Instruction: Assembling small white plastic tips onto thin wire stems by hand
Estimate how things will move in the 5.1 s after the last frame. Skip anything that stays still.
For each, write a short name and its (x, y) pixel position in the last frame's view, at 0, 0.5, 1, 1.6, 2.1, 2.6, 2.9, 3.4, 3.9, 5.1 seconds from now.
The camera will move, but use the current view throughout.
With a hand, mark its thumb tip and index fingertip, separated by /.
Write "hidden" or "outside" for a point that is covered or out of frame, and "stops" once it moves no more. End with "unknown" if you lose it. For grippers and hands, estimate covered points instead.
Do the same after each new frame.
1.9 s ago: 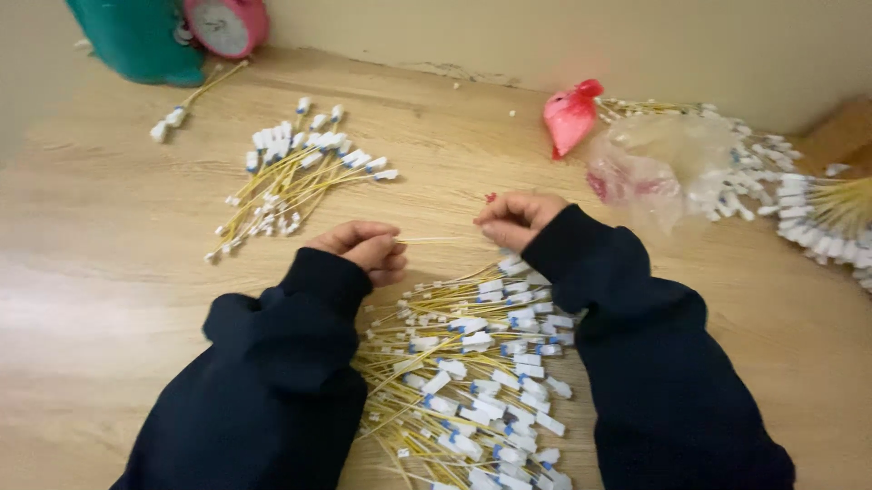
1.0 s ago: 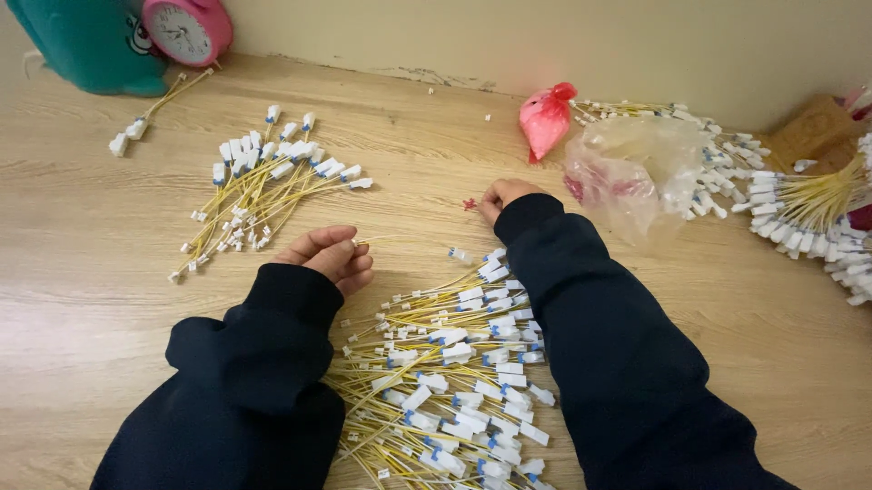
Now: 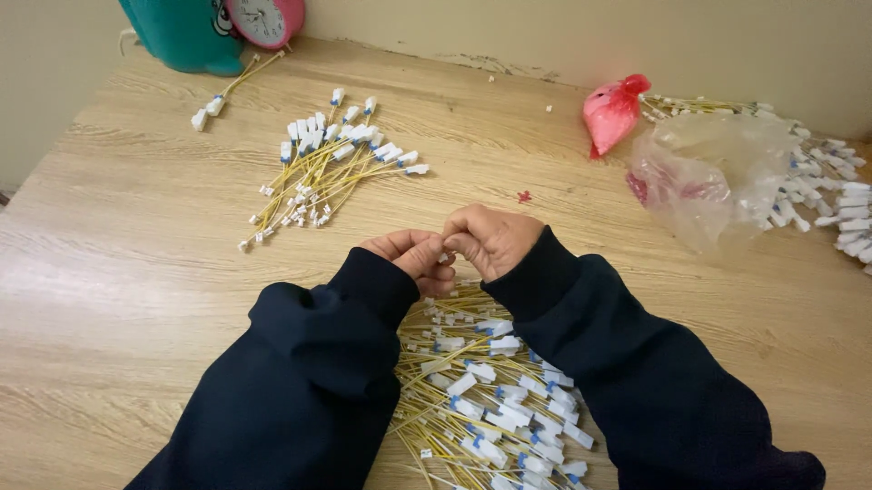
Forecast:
yellow wire with white connectors: (451, 259) (450, 252) (456, 234) (456, 230) (453, 221) (478, 214) (493, 231) (492, 235) (494, 221) (498, 219)
left hand: (442, 239)/(444, 244) (435, 237)/(440, 240) (432, 234)/(437, 242) (431, 240)/(437, 250) (430, 241)/(434, 246) (443, 258)/(442, 249) (440, 251)/(432, 230) (433, 241)/(431, 239) stops
right hand: (448, 233)/(447, 238) (447, 240)/(446, 239) (445, 236)/(433, 227) (448, 236)/(438, 223) (447, 237)/(436, 235) (455, 228)/(452, 218) (450, 239)/(446, 227) (446, 234)/(439, 224) (452, 250)/(461, 261) (448, 239)/(439, 237)

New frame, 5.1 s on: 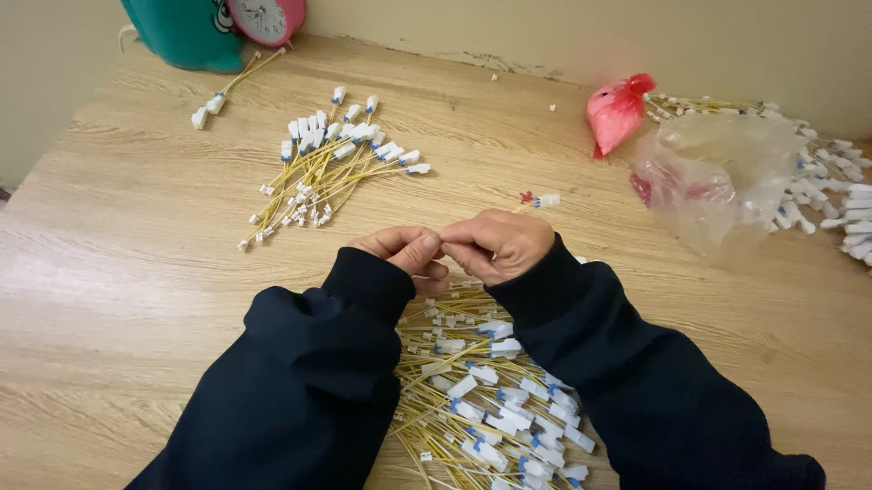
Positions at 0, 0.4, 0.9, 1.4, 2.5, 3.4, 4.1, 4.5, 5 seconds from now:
yellow wire with white connectors: (499, 220) (484, 237) (494, 227) (462, 238) hidden hidden hidden hidden hidden
yellow wire with white connectors: hidden hidden hidden hidden (484, 291) (478, 269) (476, 241) (472, 240) (479, 245)
left hand: (436, 238)/(435, 244) (433, 239)/(438, 243) (434, 242)/(438, 245) (423, 232)/(428, 231) (323, 184)/(285, 175) (439, 254)/(442, 243) (429, 239)/(437, 241) (429, 243)/(436, 245) (423, 246)/(429, 249)
right hand: (448, 240)/(439, 239) (452, 235)/(441, 231) (443, 238)/(437, 235) (452, 229)/(444, 215) (481, 296)/(485, 286) (483, 274)/(485, 266) (477, 244)/(480, 242) (469, 243)/(475, 240) (545, 203)/(540, 194)

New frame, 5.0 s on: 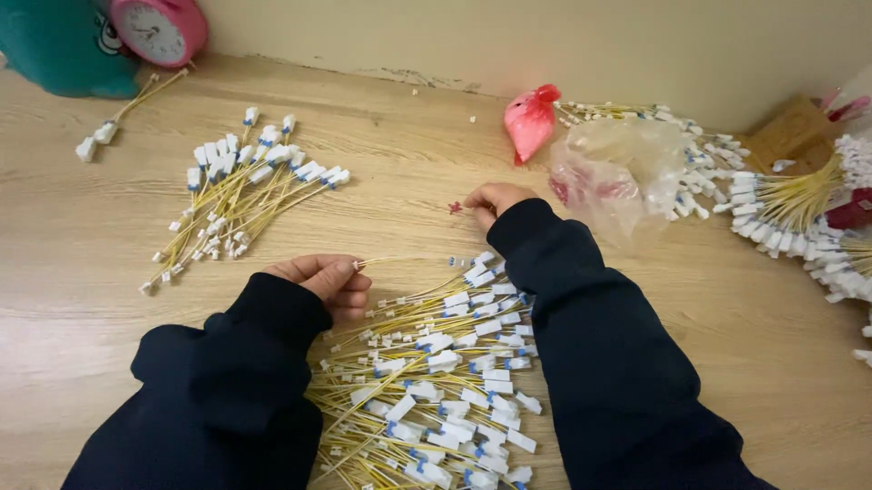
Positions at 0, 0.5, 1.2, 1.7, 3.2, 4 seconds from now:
yellow wire with white connectors: (409, 259) (408, 258) (410, 259) (412, 259) (390, 282) (392, 267)
left hand: (351, 265)/(359, 268) (355, 265)/(360, 269) (357, 265)/(361, 269) (359, 268)/(363, 272) (376, 271)/(380, 265) (370, 268)/(374, 257)
right hand: (473, 209)/(467, 202) (463, 210)/(451, 205) (468, 214)/(461, 207) (454, 228)/(454, 225) (371, 260)/(372, 262) (379, 241)/(377, 240)

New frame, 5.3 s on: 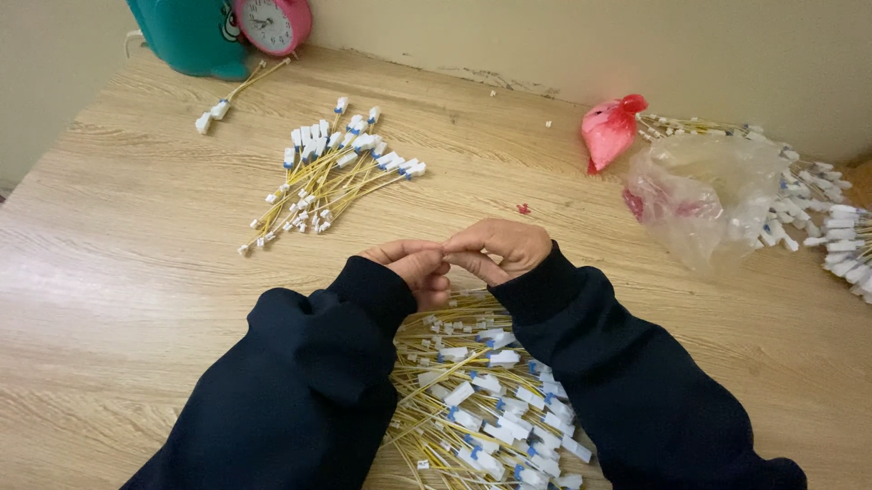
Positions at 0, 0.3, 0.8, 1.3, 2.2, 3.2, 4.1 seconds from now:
left hand: (442, 258)/(442, 252) (432, 249)/(434, 241) stops

